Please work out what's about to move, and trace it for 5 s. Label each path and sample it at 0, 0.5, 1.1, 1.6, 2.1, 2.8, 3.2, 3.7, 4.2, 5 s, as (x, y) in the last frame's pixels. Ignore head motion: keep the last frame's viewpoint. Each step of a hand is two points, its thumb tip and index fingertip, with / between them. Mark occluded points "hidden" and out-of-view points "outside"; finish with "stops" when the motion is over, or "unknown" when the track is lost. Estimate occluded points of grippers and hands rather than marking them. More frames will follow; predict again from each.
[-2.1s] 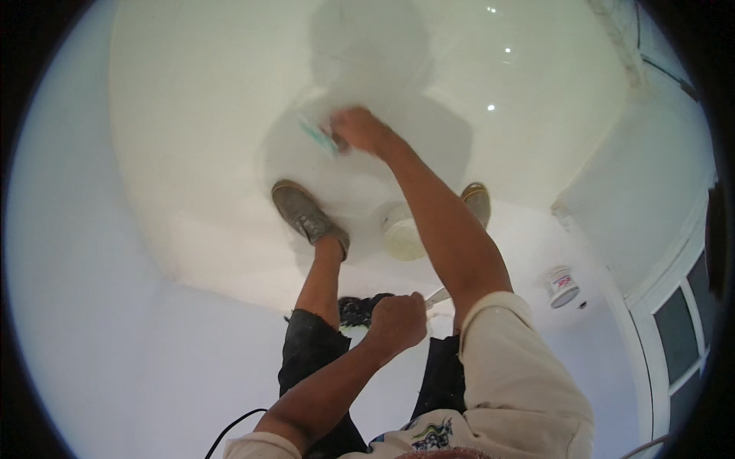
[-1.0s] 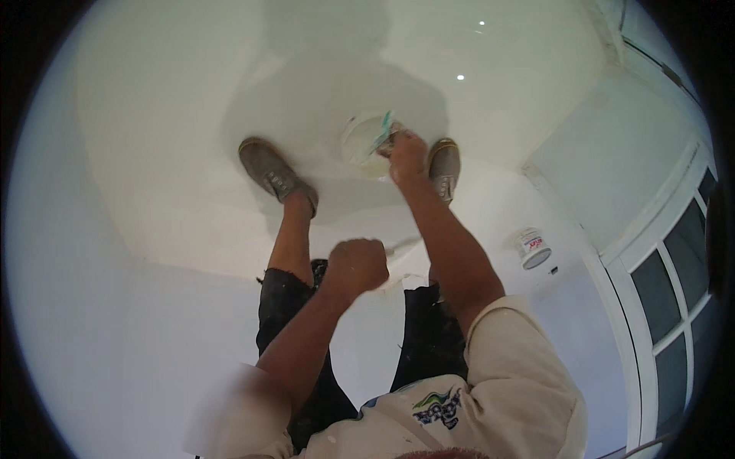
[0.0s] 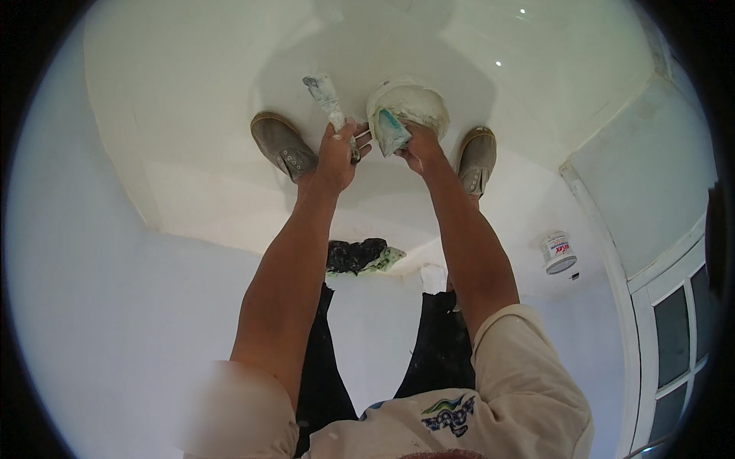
teal rubber grout float: (392, 131) (462, 96) (401, 37) (353, 25) outside (408, 21) (370, 12) (358, 3) outside outside
metal putty knife: (330, 106) (339, 44) (219, 120) (256, 165) (237, 180) (244, 170) (254, 173) (253, 171) (219, 183) hidden
left hand: (350, 118)/(352, 117) (370, 66)/(374, 66) (247, 133)/(266, 132) (260, 198)/(254, 205) (213, 210)/(204, 200) (214, 203)/(207, 195) (224, 204)/(215, 196) (220, 205)/(215, 198) (209, 208)/(205, 203) (199, 209)/(199, 204)
right hand: (398, 125)/(389, 122) (479, 96)/(461, 75) (402, 39)/(415, 33) (364, 27)/(377, 21) outside (412, 17)/(411, 18) (376, 15)/(386, 11) (364, 3)/outside outside outside

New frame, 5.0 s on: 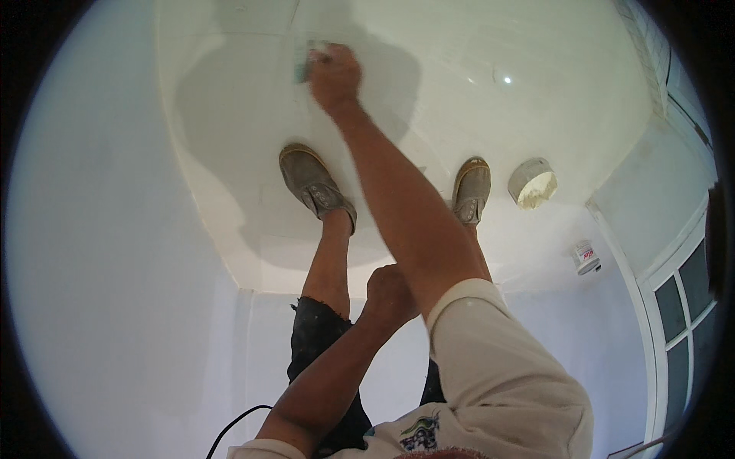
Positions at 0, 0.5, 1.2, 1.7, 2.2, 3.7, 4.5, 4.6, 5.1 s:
teal rubber grout float: (309, 61) (275, 68) (356, 61) (276, 96) (300, 99) (243, 78) (232, 152) (237, 97) (210, 168)
metal putty knife: hidden hidden hidden hidden hidden (350, 232) (338, 247) (334, 236) (331, 241)
left hand: (424, 287)/(416, 283) (426, 288)/(420, 275) (424, 291)/(410, 281) (430, 282)/(419, 278) (436, 283)/(424, 280) (352, 262)/(346, 261) (341, 266)/(338, 264) stops
right hand: (328, 57)/(336, 52) (296, 59)/(304, 57) (357, 57)/(359, 53) (279, 80)/(288, 73) (297, 90)/(301, 77) (243, 74)/(240, 69) (229, 143)/(232, 139) (232, 98)/(236, 95) (206, 170)/(209, 161)

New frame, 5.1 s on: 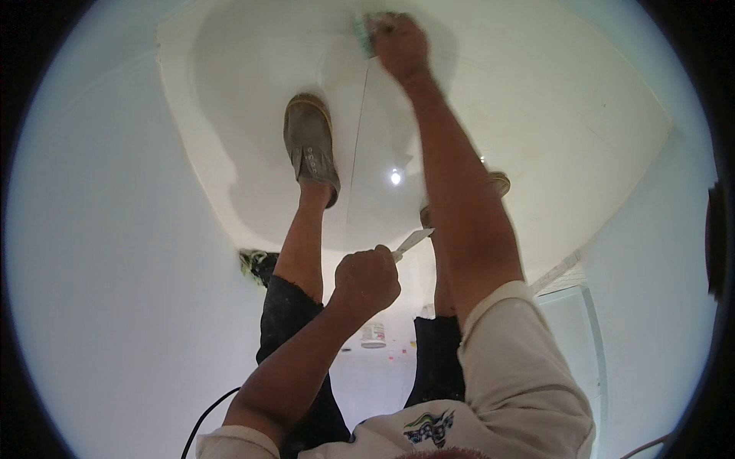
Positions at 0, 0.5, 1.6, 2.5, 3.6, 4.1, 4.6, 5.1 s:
teal rubber grout float: (367, 34) (387, 65) (391, 102) (389, 135) (379, 188) (389, 136) (375, 189) (373, 222)
left hand: (389, 269)/(377, 264) (386, 269)/(377, 267) (392, 265)/(384, 264) (382, 276)/(376, 273) (381, 279)/(374, 278) (380, 281)/(373, 275) (382, 282)/(375, 277) (385, 284)/(377, 280)
right hand: (371, 32)/(376, 31) (383, 73)/(389, 68) (391, 88)/(393, 85) (390, 144)/(393, 140) (379, 181)/(383, 174) (394, 137)/(395, 132) (381, 186)/(382, 180) (376, 224)/(378, 220)

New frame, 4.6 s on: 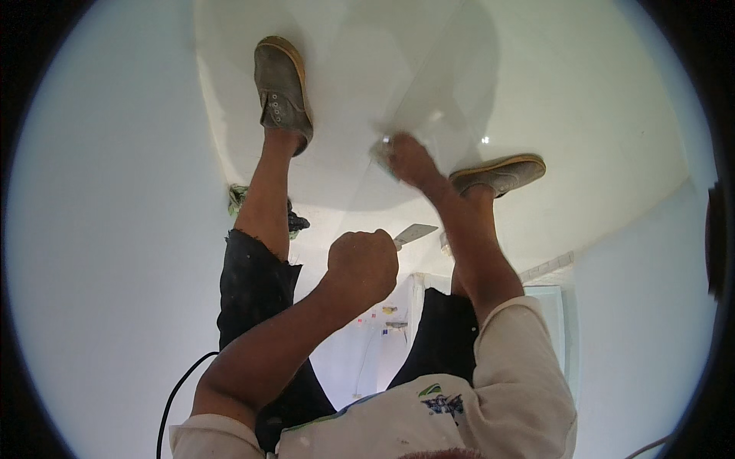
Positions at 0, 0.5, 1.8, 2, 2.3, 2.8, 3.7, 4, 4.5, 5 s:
teal rubber grout float: (384, 155) (373, 188) outside outside (438, 108) (461, 259) (491, 188) (496, 186) (497, 177) (506, 186)
metal putty knife: (410, 235) (411, 239) (397, 256) (395, 259) (386, 240) (377, 201) (384, 192) (385, 189) (383, 193) (388, 212)
small tub of cream grout: (444, 240) (444, 240) (444, 240) (444, 240) (444, 240) (444, 240) (515, 215) (528, 196) stops
left hand: (380, 265)/(372, 257) (382, 266)/(374, 260) (377, 268)/(371, 264) (362, 280)/(357, 274) (358, 258)/(351, 251) (370, 216)/(359, 203) (371, 210)/(363, 197) (371, 209)/(361, 196) (369, 212)/(360, 199) (376, 229)/(367, 213)
right hand: (390, 153)/(392, 146) (376, 191)/(378, 187) outside outside (453, 106)/(440, 95) (465, 260)/(463, 249) (498, 189)/(494, 185) (506, 183)/(505, 183) (507, 176)/(501, 174) (514, 189)/(512, 172)

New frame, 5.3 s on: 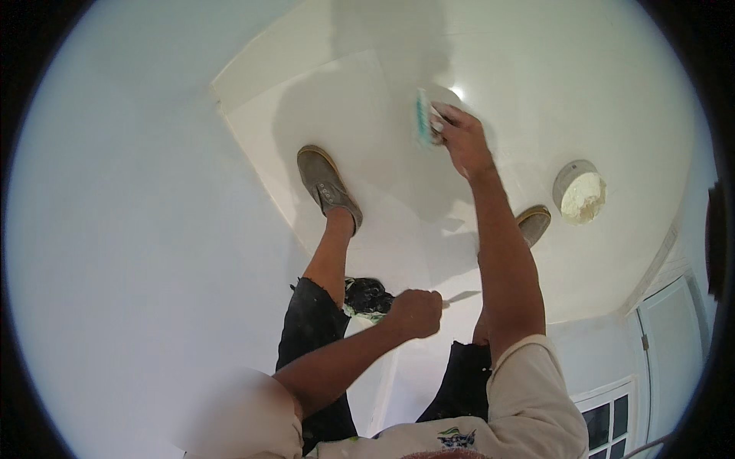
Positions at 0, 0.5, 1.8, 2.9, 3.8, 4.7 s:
teal rubber grout float: (427, 117) (351, 85) (321, 88) (254, 134) (328, 98) (392, 51)
metal putty knife: (456, 298) hidden hidden hidden hidden (452, 325)
left hand: (434, 314)/(427, 307) (424, 347)/(421, 340) (426, 316)/(442, 315) (433, 327)/(449, 327) (418, 353)/(419, 344) (425, 344)/(420, 338)
right hand: (435, 121)/(429, 108) (354, 85)/(365, 73) (322, 93)/(327, 91) (256, 132)/(261, 127) (329, 102)/(329, 98) (390, 56)/(396, 48)

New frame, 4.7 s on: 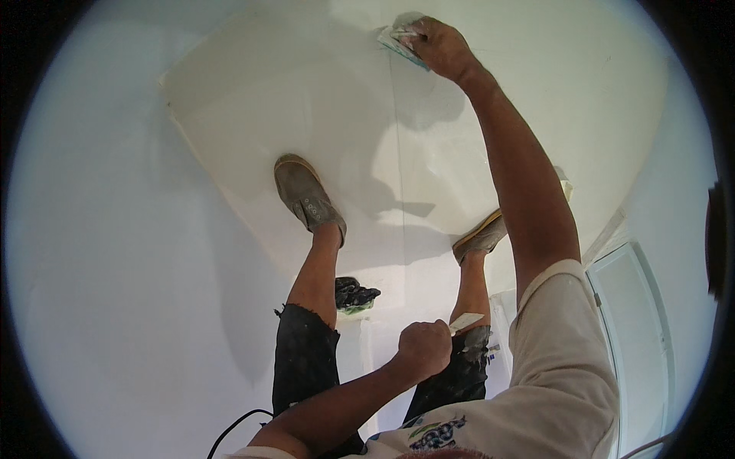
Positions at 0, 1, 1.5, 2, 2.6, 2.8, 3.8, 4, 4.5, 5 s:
teal rubber grout float: (403, 46) (291, 94) (451, 124) (445, 65) (392, 61) (501, 66) (581, 163) (595, 140) (572, 68) (584, 42)
metal putty knife: (463, 322) (438, 293) (424, 278) (459, 257) (455, 263) (458, 259) (490, 222) (551, 215) hidden hidden
left hand: (442, 343)/(435, 338) (452, 346)/(451, 339) (410, 305)/(395, 297) (444, 283)/(431, 277) (445, 289)/(429, 281) (443, 286)/(428, 282) (486, 253)/(463, 240) (550, 240)/(534, 226) (573, 229)/(563, 211) (557, 252)/(543, 229)
right hand: (402, 52)/(405, 43) (297, 84)/(302, 81) (456, 114)/(439, 106) (454, 60)/(456, 58) (412, 57)/(414, 52) (494, 61)/(490, 57) (587, 169)/(582, 156) (600, 146)/(593, 133) (572, 75)/(570, 77) (585, 44)/(582, 48)

